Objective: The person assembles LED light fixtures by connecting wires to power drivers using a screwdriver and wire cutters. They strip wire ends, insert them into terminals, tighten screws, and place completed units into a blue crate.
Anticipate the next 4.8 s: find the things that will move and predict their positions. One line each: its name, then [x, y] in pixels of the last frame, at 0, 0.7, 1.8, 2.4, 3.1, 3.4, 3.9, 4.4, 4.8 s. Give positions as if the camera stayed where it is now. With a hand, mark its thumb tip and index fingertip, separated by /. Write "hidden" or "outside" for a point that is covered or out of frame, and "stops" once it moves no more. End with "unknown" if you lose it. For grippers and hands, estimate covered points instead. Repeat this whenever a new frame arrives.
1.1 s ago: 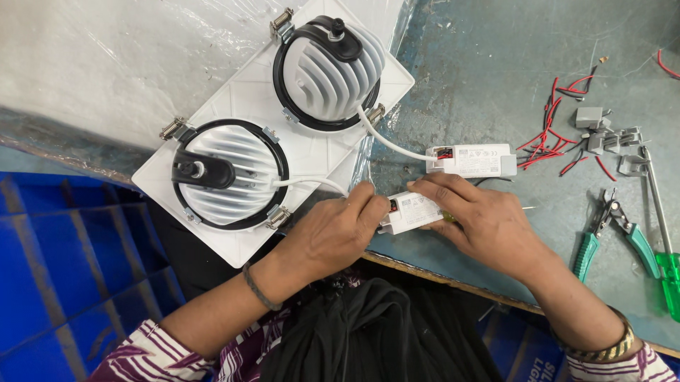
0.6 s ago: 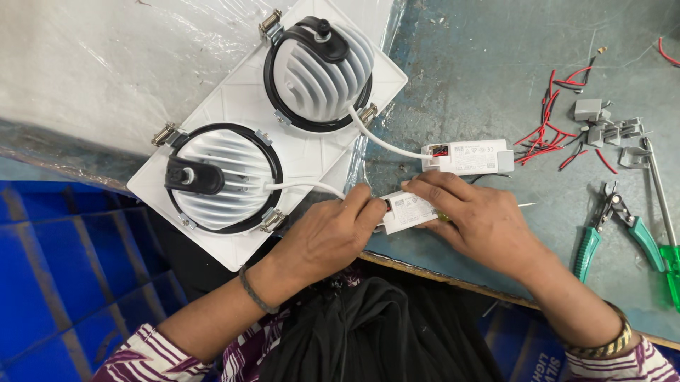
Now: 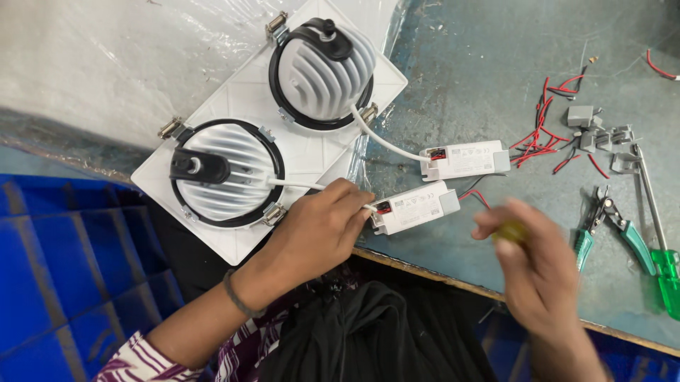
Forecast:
yellow-handled screwdriver: [510, 231] [529, 249] [438, 213] [436, 215] [458, 210] [458, 210] [613, 225] [480, 97] [432, 108]
white LED driver: [415, 207] [421, 204] [420, 202] [422, 201] [423, 201] [423, 202] [417, 209] [404, 221] [405, 221]
white fixture cable: [305, 184] [316, 183] [328, 185] [328, 187] [322, 192] [323, 191] [306, 185] [292, 187] [293, 186]
left hand: [365, 215]/[369, 199] [384, 213]/[378, 205] [387, 210]/[379, 210] [378, 218]/[388, 199] [373, 218]/[378, 208] [375, 225]/[374, 222] [371, 215]/[379, 186] [379, 244]/[380, 199] [377, 244]/[379, 199]
right hand: [501, 240]/[508, 201] [530, 239]/[613, 259] [457, 217]/[497, 207] [446, 217]/[492, 221] [446, 212]/[499, 215] [442, 213]/[494, 216] [591, 216]/[659, 230] [469, 111]/[477, 104] [575, 129]/[578, 110]

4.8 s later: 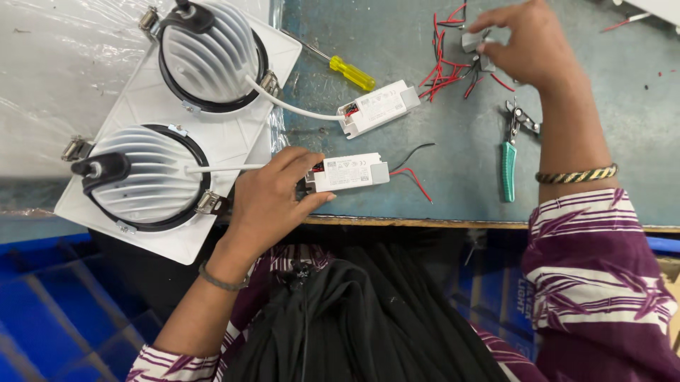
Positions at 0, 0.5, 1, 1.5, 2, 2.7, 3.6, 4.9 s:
white LED driver: [350, 172] [353, 170] [350, 169] [349, 163] [356, 155] [363, 156] [347, 171] [352, 161]
grey terminal cover: [473, 40] [463, 48] [453, 56] [399, 102] [334, 158] [341, 161] [320, 176] [327, 156]
green-handled screwdriver: [574, 120] [574, 120] [574, 120] [574, 120] [574, 120] [574, 120] [574, 120] [497, 133]
white fixture cable: [234, 168] [246, 163] [253, 162] [269, 156] [281, 155] [278, 160] [249, 169] [265, 150]
left hand: [331, 200]/[319, 159] [336, 196]/[325, 155] [311, 194]/[308, 170] [306, 198]/[309, 160] [312, 193]/[308, 167] [319, 181]/[326, 154] [319, 200]/[310, 175] [347, 217]/[305, 160]
right hand: [482, 51]/[478, 33] [439, 62]/[453, 42] [456, 67]/[454, 42] [352, 173]/[342, 141] [351, 166]/[337, 149] [363, 174]/[350, 154] [571, 90]/[595, 70] [669, 88]/[570, 143]

